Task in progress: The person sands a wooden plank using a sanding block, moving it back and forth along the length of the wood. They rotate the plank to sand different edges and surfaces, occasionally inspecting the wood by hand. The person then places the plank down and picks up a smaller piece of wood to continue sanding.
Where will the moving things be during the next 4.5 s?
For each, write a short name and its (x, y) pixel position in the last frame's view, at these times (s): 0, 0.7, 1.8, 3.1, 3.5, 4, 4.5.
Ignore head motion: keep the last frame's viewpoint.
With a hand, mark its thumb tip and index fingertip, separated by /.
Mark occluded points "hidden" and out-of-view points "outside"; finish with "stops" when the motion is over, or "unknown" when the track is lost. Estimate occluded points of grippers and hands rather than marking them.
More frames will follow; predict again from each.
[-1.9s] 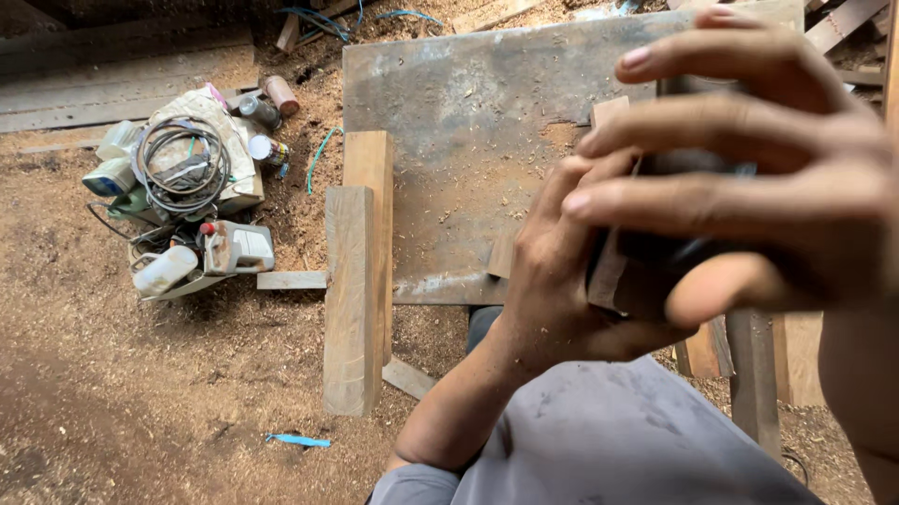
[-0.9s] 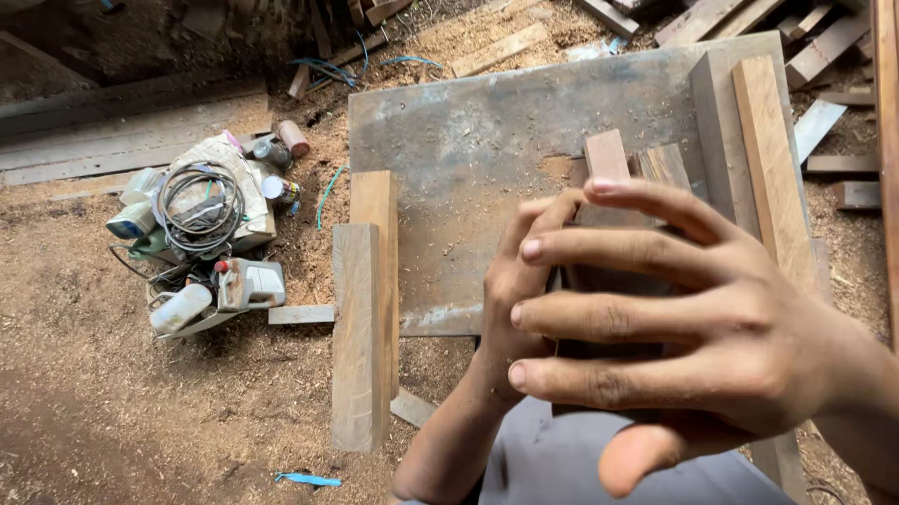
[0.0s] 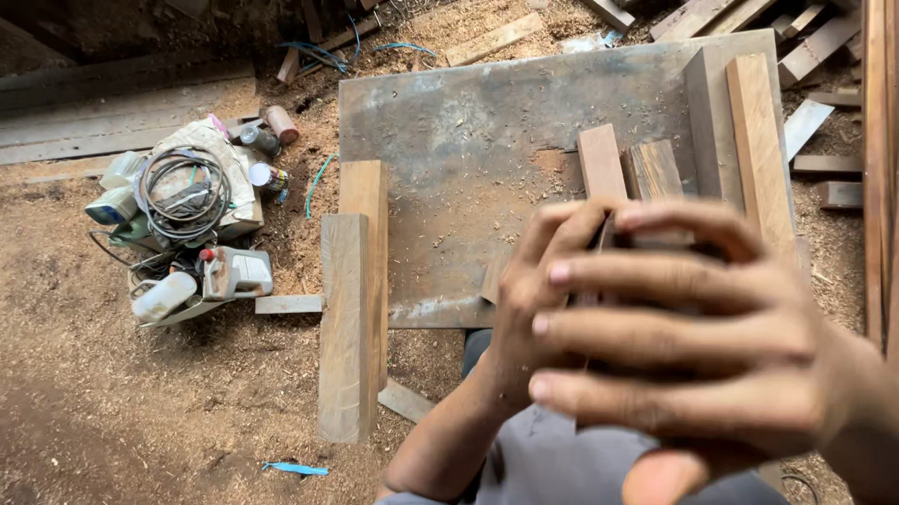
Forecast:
long dark brown wooden plank: (604, 288) (595, 296) (609, 277) (608, 278) (543, 276) (511, 310) (523, 238)
folded piece of sandpaper: (646, 302) hidden hidden (769, 194) (637, 226) (590, 287) (576, 254)
left hand: (665, 331)/(625, 215) (660, 356)/(591, 214) (659, 316)/(591, 203) (643, 322)/(591, 195) (569, 333)/(535, 224) (546, 367)/(494, 255) (503, 240)/(509, 138)
right hand: outside/(561, 373) (654, 405)/(587, 295) (674, 461)/(603, 319) outside/(823, 188) (806, 312)/(645, 226) (657, 407)/(599, 247) (619, 350)/(569, 221)

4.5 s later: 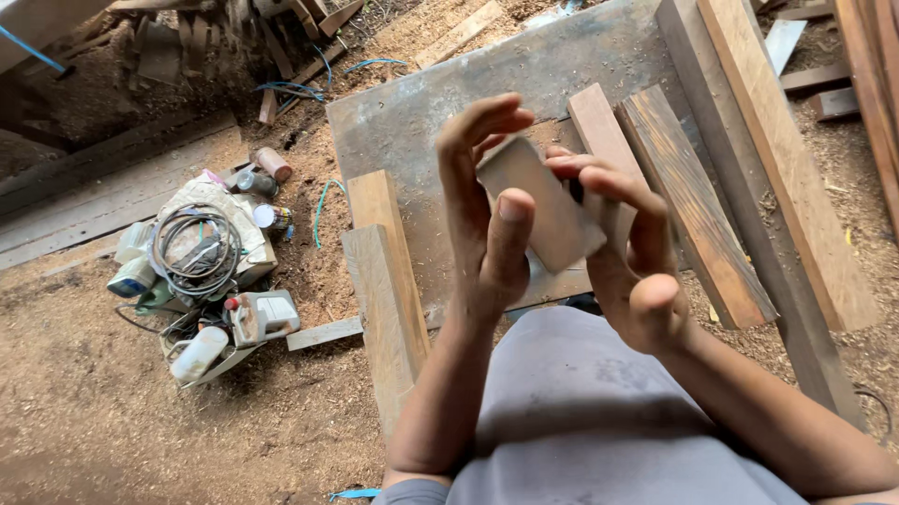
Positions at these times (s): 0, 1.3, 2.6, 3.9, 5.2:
long dark brown wooden plank: (542, 208) (539, 166) (544, 182) (507, 156) (498, 159)
folded piece of sandpaper: (601, 210) (578, 165) (565, 151) (544, 193) (524, 179)
left hand: (527, 216)/(501, 111) (595, 202)/(485, 129) (562, 257)/(483, 150) (492, 184)/(445, 121) (486, 185)/(440, 124)
right hand: (670, 295)/(584, 179) (621, 153)/(573, 149) (600, 150)/(556, 133) (557, 230)/(532, 166) (533, 164)/(494, 132)

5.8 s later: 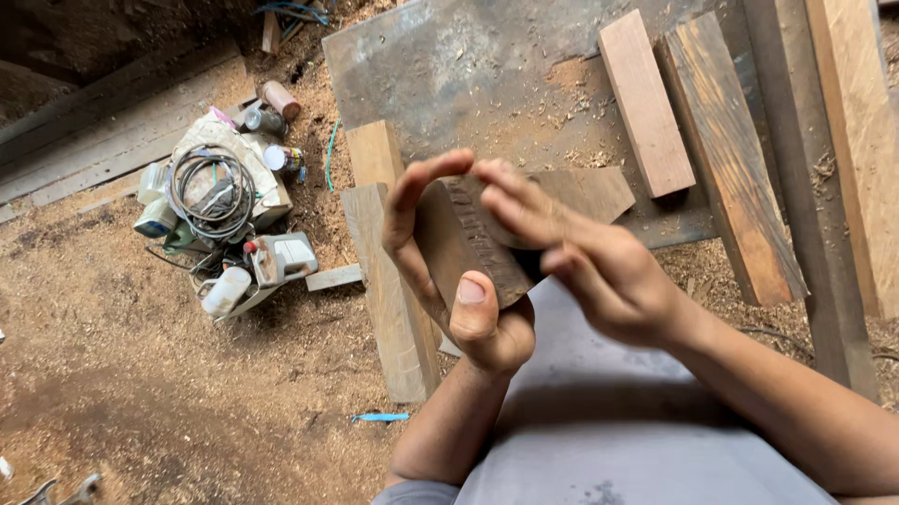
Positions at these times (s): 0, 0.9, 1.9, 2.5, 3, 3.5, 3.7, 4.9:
long dark brown wooden plank: (499, 227) (522, 212) (631, 202) (615, 189) (612, 170) (608, 175) (609, 184) (608, 157)
folded piece of sandpaper: (531, 258) (555, 210) (532, 218) (491, 224) (484, 200) (493, 198) (482, 222) (511, 184)
left hand: (474, 277)/(412, 176) (479, 248)/(405, 205) (450, 234)/(427, 217) (487, 268)/(450, 209) (481, 247)/(475, 192) (477, 252)/(460, 206) (482, 254)/(464, 205) (503, 222)/(506, 183)
right hand: (556, 253)/(507, 193) (533, 267)/(524, 158) (535, 264)/(512, 207) (518, 241)/(479, 215) (496, 220)/(484, 195) (504, 218)/(494, 209) (501, 233)/(484, 223) (533, 200)/(525, 193)

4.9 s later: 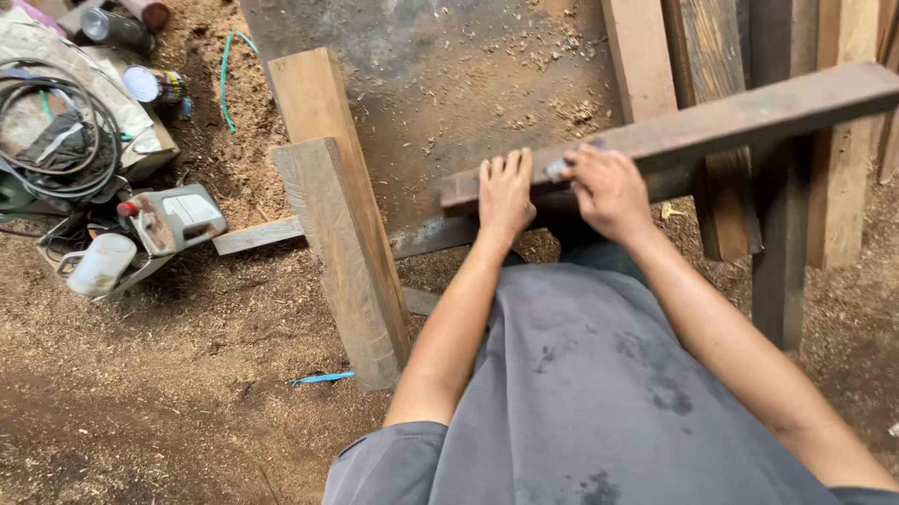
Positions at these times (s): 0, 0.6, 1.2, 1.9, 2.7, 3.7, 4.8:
long dark brown wooden plank: (667, 137) (677, 135) (678, 139) (673, 128) (678, 126) (665, 112) (481, 113)
folded piece of sandpaper: (560, 170) (577, 188) (584, 170) hidden hidden (595, 79) (595, 79)
left hand: (518, 196)/(525, 150) (525, 192)/(529, 154) (511, 196)/(518, 167) (542, 195)/(543, 143) (555, 183)/(558, 146) (565, 164)/(574, 135) (480, 194)/(455, 176)
right hand: (576, 184)/(566, 175) (574, 197)/(574, 181) (579, 184)/(572, 159) (600, 165)/(582, 133) (615, 164)/(592, 127) (691, 122)/(660, 100) (493, 97)/(465, 107)

